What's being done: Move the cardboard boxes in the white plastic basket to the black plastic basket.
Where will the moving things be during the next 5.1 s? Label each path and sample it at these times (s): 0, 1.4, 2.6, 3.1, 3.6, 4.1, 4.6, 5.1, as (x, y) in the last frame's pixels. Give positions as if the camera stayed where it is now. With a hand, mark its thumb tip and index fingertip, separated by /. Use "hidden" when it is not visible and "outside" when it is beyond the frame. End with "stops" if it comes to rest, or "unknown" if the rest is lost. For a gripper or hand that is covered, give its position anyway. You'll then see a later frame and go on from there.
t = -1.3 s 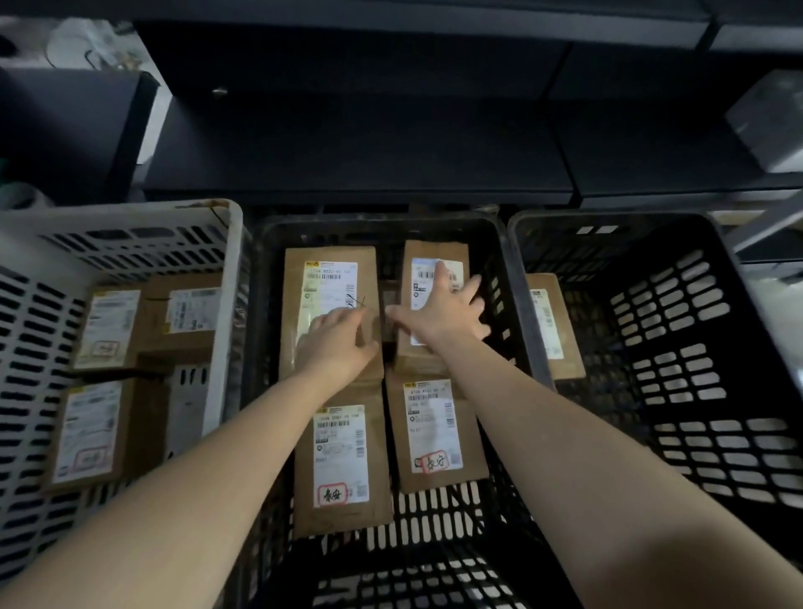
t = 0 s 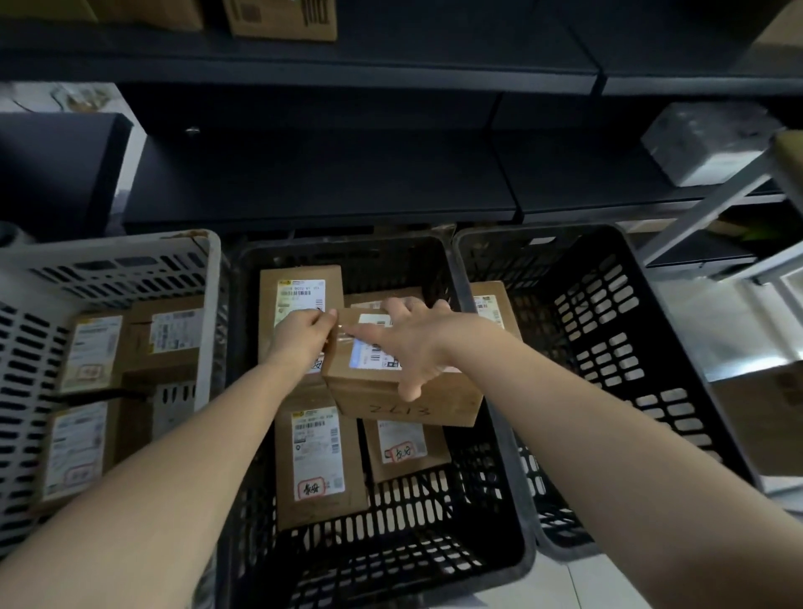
taped cardboard box with handwritten digits on its side: (404, 364) (395, 363) (397, 355) (371, 313) (375, 307) stops
left hand: (331, 306)/(340, 331) (346, 311)/(343, 324) (341, 360)/(342, 336) (338, 352)/(335, 313) (338, 364)/(336, 339) outside unknown
right hand: (410, 392)/(345, 317) (394, 394)/(385, 311) (375, 362)/(430, 313) (351, 329)/(380, 283) (382, 353)/(380, 324) outside unknown

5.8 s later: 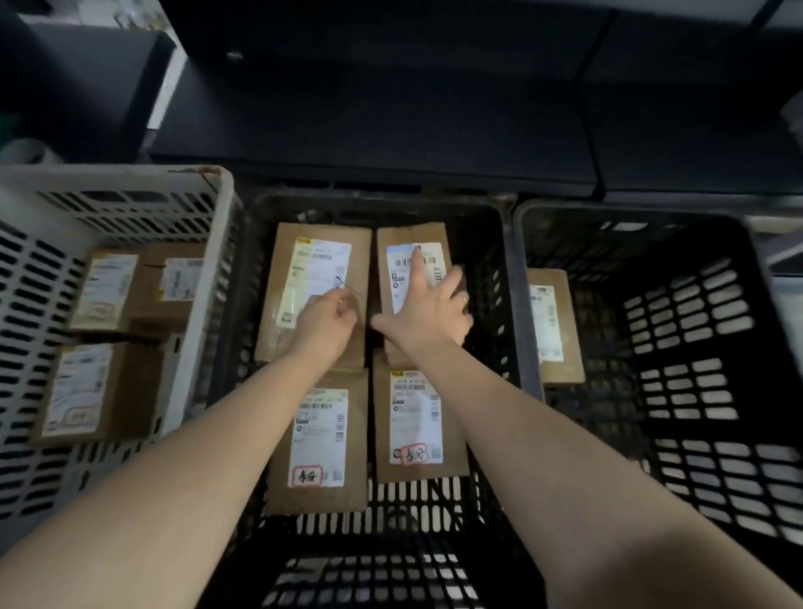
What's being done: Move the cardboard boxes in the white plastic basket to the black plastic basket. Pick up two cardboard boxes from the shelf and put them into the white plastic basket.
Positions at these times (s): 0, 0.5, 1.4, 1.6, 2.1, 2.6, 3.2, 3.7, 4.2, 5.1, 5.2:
taped cardboard box with handwritten digits on its side: (414, 286) (415, 298) stops
left hand: (346, 308)/(350, 288) (371, 310)/(370, 289) (271, 341)/(269, 292) outside unknown
right hand: (372, 319)/(421, 248) (383, 331)/(377, 282) (311, 318)/(314, 282) outside unknown

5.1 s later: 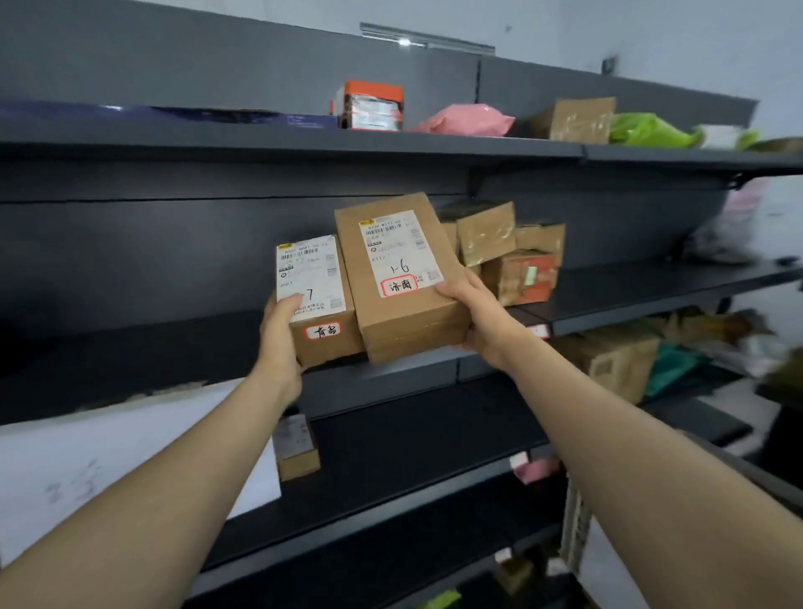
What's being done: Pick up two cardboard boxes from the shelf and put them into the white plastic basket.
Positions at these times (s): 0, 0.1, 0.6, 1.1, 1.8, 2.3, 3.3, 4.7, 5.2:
small narrow cardboard box marked 1-7: (316, 299) (382, 316) (719, 465) (780, 493) (671, 459) (678, 501) outside outside hidden
cardboard box marked 1-6 with a red-outlined sticker: (401, 276) (477, 298) outside outside (725, 509) (695, 558) outside hidden hidden
left hand: (299, 295)/(301, 288) (374, 311)/(373, 301) (743, 446)/(749, 450) (796, 464)/(797, 473) (680, 434)/(674, 437) (678, 475)/(679, 475) outside outside outside
right hand: (437, 286)/(439, 267) (516, 309)/(514, 291) outside outside (745, 498)/(756, 533) (702, 573)/(713, 582) outside outside outside

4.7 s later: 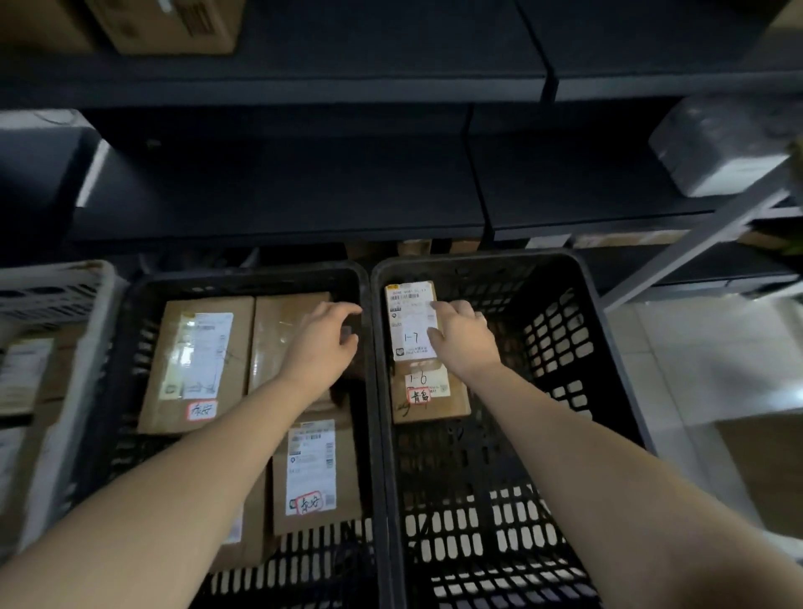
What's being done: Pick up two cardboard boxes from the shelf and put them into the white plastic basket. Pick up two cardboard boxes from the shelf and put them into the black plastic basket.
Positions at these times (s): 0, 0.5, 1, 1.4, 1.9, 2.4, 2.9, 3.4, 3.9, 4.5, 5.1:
left hand: (354, 329)/(359, 299) outside unknown
right hand: (433, 327)/(434, 299) outside unknown

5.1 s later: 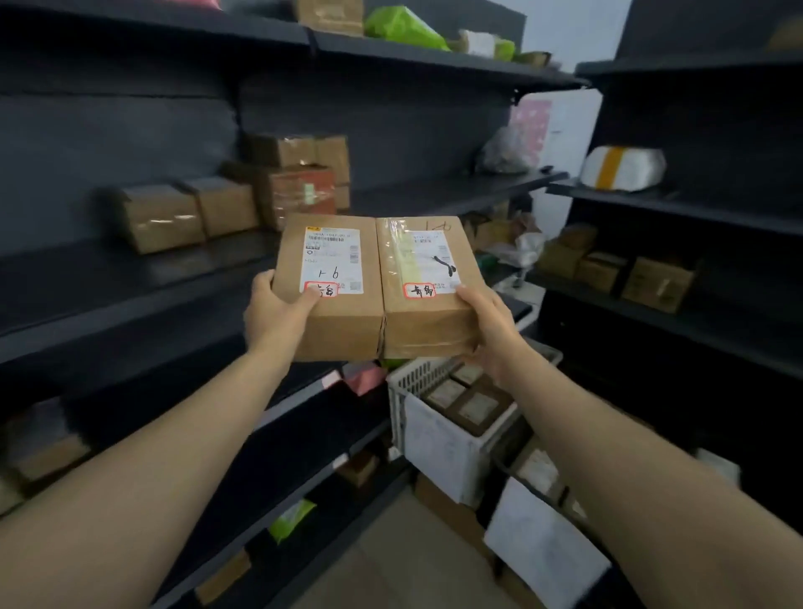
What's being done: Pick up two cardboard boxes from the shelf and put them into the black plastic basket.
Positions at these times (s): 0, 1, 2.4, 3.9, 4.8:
cardboard box with a white label marked 1-6: (329, 286) (658, 397) (783, 481) outside (715, 598)
cardboard box with a black scribble on its yellowish label: (430, 285) (734, 435) outside outside outside
left hand: (315, 282)/(281, 268) (636, 396)/(614, 378) (797, 541)/outside outside (726, 573)/(725, 558)
right hand: (457, 286)/(464, 283) (758, 442)/(763, 453) outside outside (735, 602)/(731, 602)

